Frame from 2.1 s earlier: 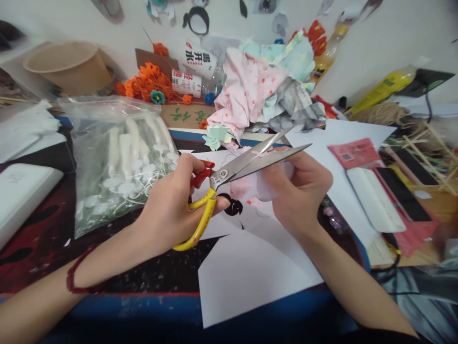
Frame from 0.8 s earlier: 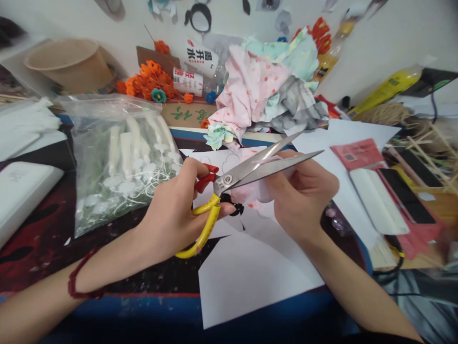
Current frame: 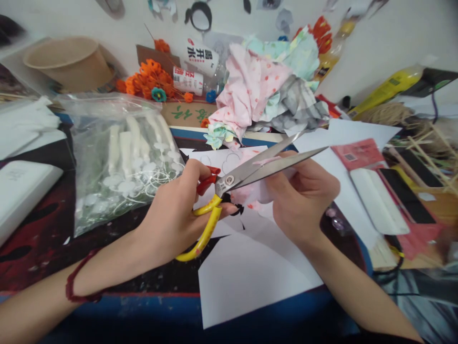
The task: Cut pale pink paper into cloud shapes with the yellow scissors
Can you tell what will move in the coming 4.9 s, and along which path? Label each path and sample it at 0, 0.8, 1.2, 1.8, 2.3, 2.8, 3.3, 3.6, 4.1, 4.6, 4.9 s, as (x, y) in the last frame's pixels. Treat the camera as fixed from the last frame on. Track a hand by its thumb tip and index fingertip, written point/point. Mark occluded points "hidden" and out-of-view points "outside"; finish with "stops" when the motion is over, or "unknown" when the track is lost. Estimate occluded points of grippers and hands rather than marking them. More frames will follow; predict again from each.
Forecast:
pale pink patterned piece with white cloud template: (259, 188) (262, 188) (263, 187) (265, 187) (266, 185) (267, 186) (268, 186) (270, 187) (273, 182) (275, 175) (276, 179)
left hand: (232, 205)/(210, 181) (224, 202)/(206, 182) (223, 201)/(207, 182) (222, 202)/(205, 181) (221, 202)/(206, 177) (218, 201)/(205, 178) (222, 202)/(204, 178) (219, 202)/(202, 180) (221, 199)/(200, 181) (221, 195)/(201, 179) (220, 198)/(200, 172)
right hand: (264, 168)/(269, 160) (269, 167)/(269, 164) (267, 168)/(268, 166) (267, 169)/(271, 165) (269, 168)/(271, 171) (272, 168)/(273, 171) (274, 168)/(275, 172) (272, 169)/(273, 174) (273, 166)/(277, 162) (275, 158)/(279, 155) (278, 160)/(282, 157)

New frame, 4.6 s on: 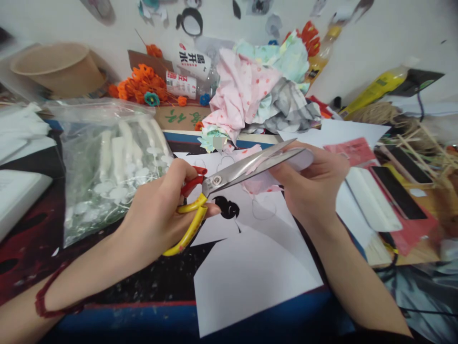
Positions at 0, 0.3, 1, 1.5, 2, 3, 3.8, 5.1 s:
scissors with yellow and red handles: (216, 182) (216, 181) (218, 184) (219, 185) (219, 186) (219, 187) (218, 187) (221, 192)
pale pink patterned piece with white cloud template: (266, 178) (267, 182) (263, 186) (263, 187) (261, 188) (259, 189) (261, 189) (269, 196)
left hand: (214, 199)/(193, 184) (213, 202)/(192, 176) (219, 208)/(197, 183) (210, 206)/(198, 185) (211, 208)/(197, 186) (213, 207)/(198, 185) (218, 206)/(197, 185) (220, 211)/(202, 187)
right hand: (266, 161)/(268, 158) (268, 163)/(271, 160) (263, 170)/(266, 168) (261, 171)/(262, 172) (260, 172)/(261, 171) (258, 173)/(259, 173) (261, 173)/(265, 175) (269, 185)/(278, 178)

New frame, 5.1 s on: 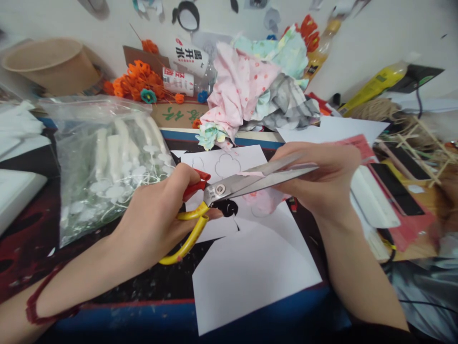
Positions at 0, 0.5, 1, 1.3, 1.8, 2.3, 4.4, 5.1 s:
scissors with yellow and red handles: (219, 190) (218, 188) (218, 187) (218, 187) (218, 190) (219, 190) (207, 152) (233, 150)
pale pink patterned piece with white cloud template: (268, 193) (269, 188) (268, 187) (268, 188) (268, 188) (268, 188) (269, 180) (267, 192)
left hand: (218, 209)/(199, 185) (214, 207)/(195, 182) (213, 205)/(196, 179) (220, 209)/(197, 181) (221, 212)/(199, 186) (219, 211)/(199, 192) (209, 184)/(201, 171) (258, 184)/(221, 162)
right hand: (267, 182)/(276, 174) (265, 177)/(269, 174) (265, 174)/(270, 171) (265, 175)/(269, 173) (265, 177)/(272, 173) (267, 177)/(271, 172) (263, 174)/(270, 174) (252, 179)/(249, 171)

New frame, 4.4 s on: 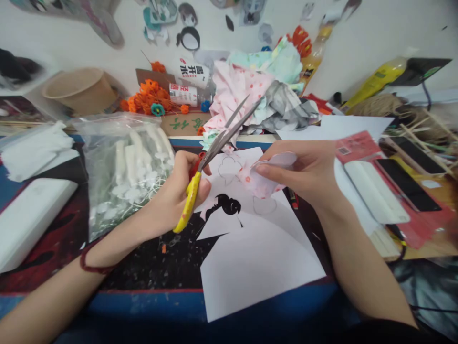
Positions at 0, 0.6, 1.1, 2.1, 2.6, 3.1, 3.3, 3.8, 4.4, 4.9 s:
scissors with yellow and red handles: (209, 156) (229, 152) (220, 153) (212, 156) (218, 175) (223, 178) (225, 178) stops
pale pink patterned piece with white cloud template: (263, 177) (261, 187) (252, 179) (267, 172) (279, 173) (275, 177) stops
left hand: (212, 183)/(205, 172) (252, 180)/(219, 163) (245, 178)/(210, 165) (222, 180)/(199, 163) (228, 200)/(203, 176) (235, 202)/(208, 181) (235, 202)/(209, 180) (235, 203)/(209, 183) (237, 204)/(207, 184) (234, 204)/(206, 186)
right hand: (257, 171)/(263, 171) (247, 176)/(245, 170) (240, 173)/(243, 177) (263, 160)/(266, 161) (275, 156)/(280, 158) (268, 162)/(274, 160) (266, 163)/(271, 162) (266, 164)/(269, 164) (266, 163)/(270, 162) (265, 165)/(273, 164)

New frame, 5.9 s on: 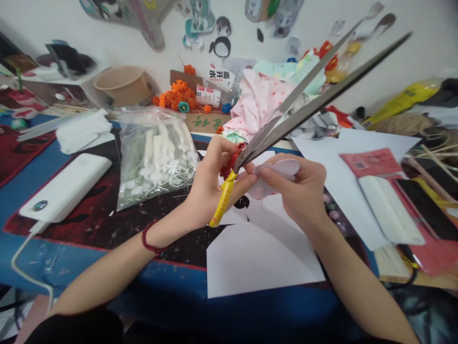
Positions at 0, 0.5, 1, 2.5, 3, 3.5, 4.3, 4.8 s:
scissors with yellow and red handles: (243, 158) (238, 154) (239, 160) (229, 157) (240, 172) (243, 174) stops
pale pink patterned piece with white cloud template: (269, 177) (267, 177) (262, 180) (278, 174) (281, 178) stops
left hand: (256, 179)/(238, 164) (249, 174)/(226, 159) (255, 177)/(229, 161) (240, 185)/(219, 158) (249, 192)/(228, 168) (253, 194)/(228, 174) (250, 192)/(227, 175) (250, 193)/(227, 176)
right hand: (258, 170)/(262, 175) (264, 166)/(267, 166) (256, 174)/(260, 173) (276, 161)/(278, 163) (281, 165)/(288, 161) (280, 165)/(286, 162) stops

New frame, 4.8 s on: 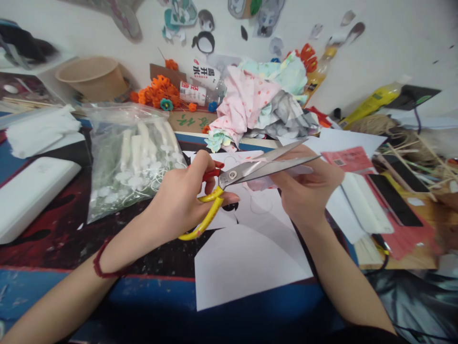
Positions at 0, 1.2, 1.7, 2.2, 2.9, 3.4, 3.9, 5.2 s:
scissors with yellow and red handles: (231, 176) (225, 172) (230, 176) (230, 176) (230, 176) (230, 177) (230, 178) (235, 167)
pale pink patterned piece with white cloud template: (268, 179) (266, 176) (266, 180) (264, 180) (264, 181) (264, 182) (266, 183) (256, 190)
left hand: (237, 196)/(213, 180) (225, 189)/(211, 169) (238, 194)/(216, 175) (240, 195)/(215, 177) (237, 198)/(211, 179) (236, 193)/(212, 178) (235, 200)/(212, 179) (247, 190)/(220, 172)
right hand: (267, 165)/(271, 165) (265, 165)/(271, 161) (264, 171)/(272, 165) (263, 169)/(268, 167) (262, 170)/(267, 167) (265, 170)/(269, 168) (265, 174)/(271, 172) (245, 186)/(245, 178)

